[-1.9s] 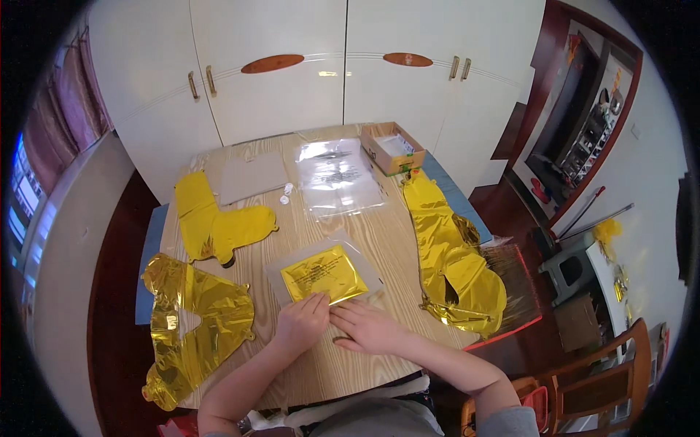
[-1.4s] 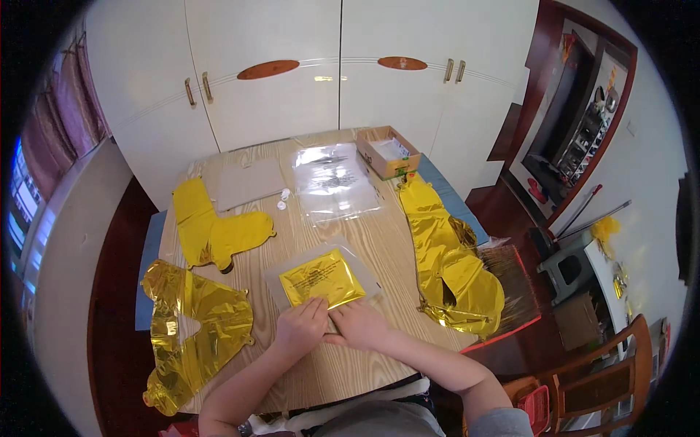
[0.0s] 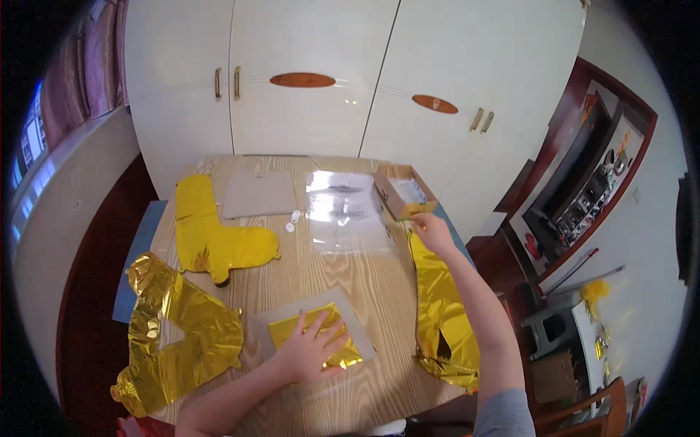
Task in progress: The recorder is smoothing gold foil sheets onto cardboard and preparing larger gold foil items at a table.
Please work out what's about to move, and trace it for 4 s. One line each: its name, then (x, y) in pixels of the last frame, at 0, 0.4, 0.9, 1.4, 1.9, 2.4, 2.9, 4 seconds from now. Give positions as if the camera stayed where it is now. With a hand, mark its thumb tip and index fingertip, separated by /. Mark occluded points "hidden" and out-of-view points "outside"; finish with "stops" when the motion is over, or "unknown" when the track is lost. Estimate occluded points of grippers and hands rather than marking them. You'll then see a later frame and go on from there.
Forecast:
thin clear plastic straw: hidden hidden hidden (407, 177) (302, 232) (304, 250) (315, 248) (371, 373)
right hand: (413, 225)/(411, 219) (404, 199)/(408, 198) (398, 199)/(403, 199) (410, 183)/(416, 186) (302, 242)/(315, 247) (304, 250)/(314, 249) (315, 247)/(324, 250) (378, 387)/(387, 386)

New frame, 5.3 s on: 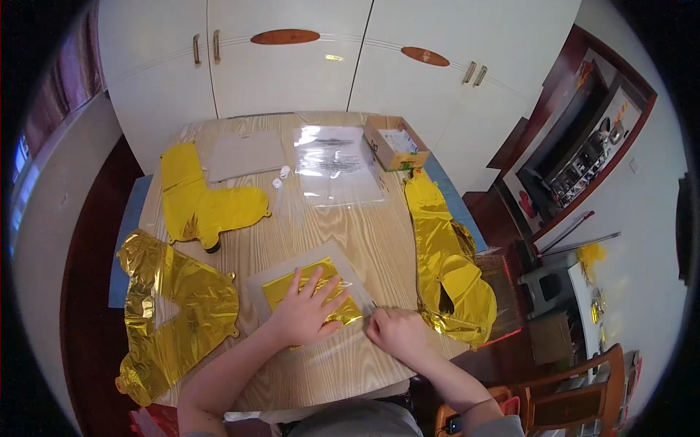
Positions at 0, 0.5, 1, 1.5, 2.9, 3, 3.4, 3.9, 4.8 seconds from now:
clear packet with folded gold foil and cardboard: (312, 297) (312, 297) (310, 300) hidden (324, 322) (325, 323) (323, 324) (322, 325) (327, 349)
right hand: (372, 320)/(382, 323) (371, 317)/(378, 311) (378, 317)/(370, 307) (305, 376)/(300, 366) (466, 328)/(469, 327) (411, 347)/(413, 337) (349, 350)/(347, 315) (360, 353)/(358, 314) (393, 387)/(401, 372)

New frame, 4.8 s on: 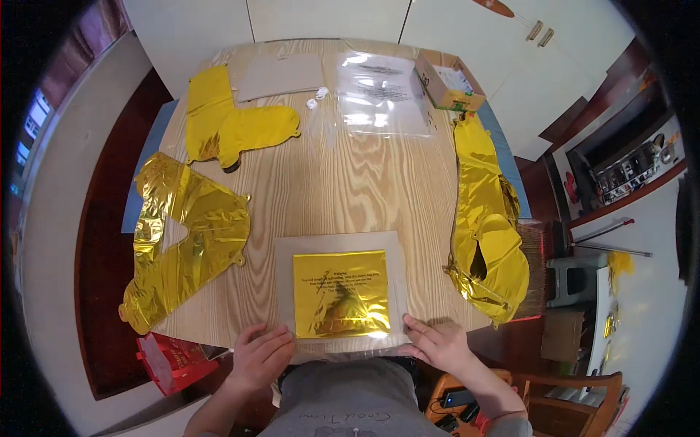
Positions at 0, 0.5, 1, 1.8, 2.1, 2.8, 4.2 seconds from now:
clear packet with folded gold foil and cardboard: (340, 293) (341, 293) (340, 293) (339, 291) (338, 286) (341, 283) (345, 279)
left hand: (288, 351)/(292, 345) (286, 341)/(285, 345) (284, 338)/(285, 343) (279, 330)/(276, 336) (315, 349)/(307, 333) (315, 350)/(305, 317) (294, 250)/(298, 234)
right hand: (402, 349)/(414, 334) (405, 334)/(411, 332) (403, 329)/(409, 329) (405, 326)/(407, 314) (395, 345)/(380, 329) (399, 342)/(387, 318) (387, 277)/(408, 241)

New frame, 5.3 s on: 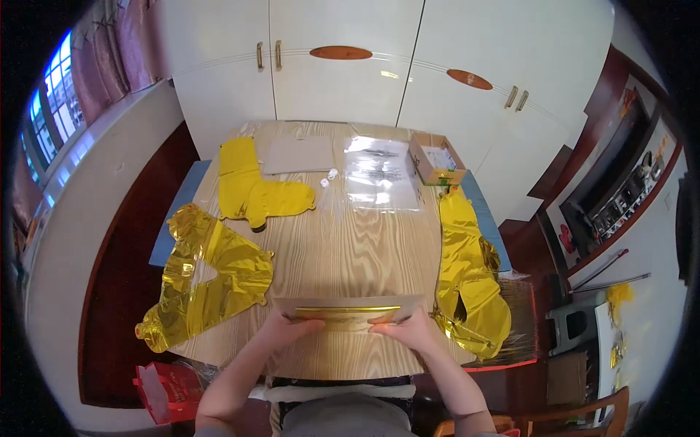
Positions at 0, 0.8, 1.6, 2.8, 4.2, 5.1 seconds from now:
clear packet with folded gold foil and cardboard: (348, 312) (352, 312) (432, 402) (518, 347) hidden hidden
long white strip: (339, 391) (339, 391) (339, 391) (339, 391) (339, 391) (323, 406)
left hand: (319, 325)/(320, 309) (321, 320)/(320, 304) (384, 401)/(394, 392) outside outside outside
right hand: (371, 329)/(374, 312) (383, 317)/(388, 305) (465, 410)/(474, 391) (538, 350)/(531, 343) (428, 398)/(431, 398) (417, 408)/(416, 410)

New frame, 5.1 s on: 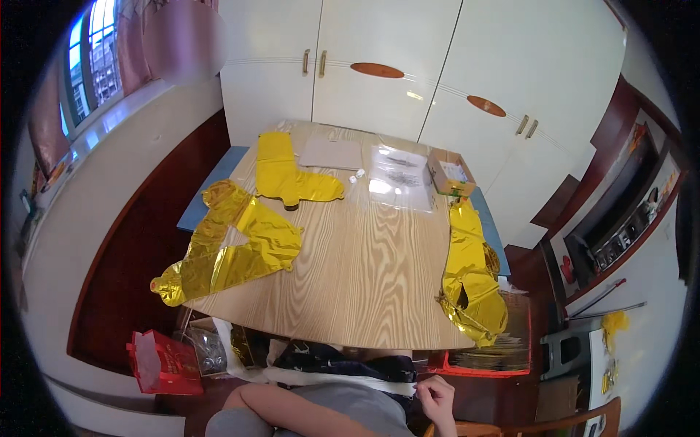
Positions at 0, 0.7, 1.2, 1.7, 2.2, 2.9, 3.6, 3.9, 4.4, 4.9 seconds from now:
gold foil letter A balloon: (241, 243) (241, 243) (241, 243) (241, 243) (241, 243) (241, 243) (235, 243) (236, 237) (146, 228) (143, 196)
long white strip: (326, 380) (287, 384) (287, 384) (257, 367) stops
left hand: outside (356, 388)/(354, 370) (258, 358)/(261, 358) (185, 361)/(183, 367) (203, 361)/(201, 367) (148, 323)/(143, 317) (266, 267)/(262, 258) (218, 225)/(214, 226) (100, 201)/(97, 204) (154, 208)/(149, 204)
right hand: (417, 386)/(417, 388) (354, 378)/(352, 335) (317, 375)/(301, 330) (351, 349)/(341, 327) (339, 354)/(331, 333) (297, 266)/(289, 243) (285, 248)/(285, 239) (284, 254)/(284, 243) (282, 259)/(279, 248) (279, 260)/(277, 246)

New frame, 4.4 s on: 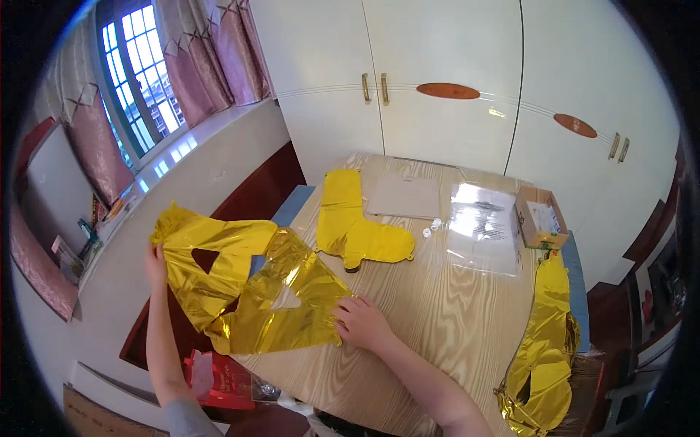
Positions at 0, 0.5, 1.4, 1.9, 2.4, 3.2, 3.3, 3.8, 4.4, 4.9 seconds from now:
gold foil letter A balloon: (208, 268) (194, 249) (409, 366) (402, 367) (424, 360) (421, 357) stops
left hand: (157, 243)/(155, 244) (201, 265)/(197, 260) (387, 386)/(405, 358) (380, 374)/(395, 339) (388, 350)/(400, 327) (443, 282)/(454, 264) (445, 278)/(456, 260) (446, 257)/(458, 239) (422, 258)/(420, 251) (433, 269)/(444, 256)
right hand: (337, 324)/(336, 312) (333, 326)/(333, 311) (452, 312)/(461, 289) (421, 385)/(423, 345) (491, 374)/(505, 361) (439, 402)/(442, 373) (433, 404)/(437, 375) stops

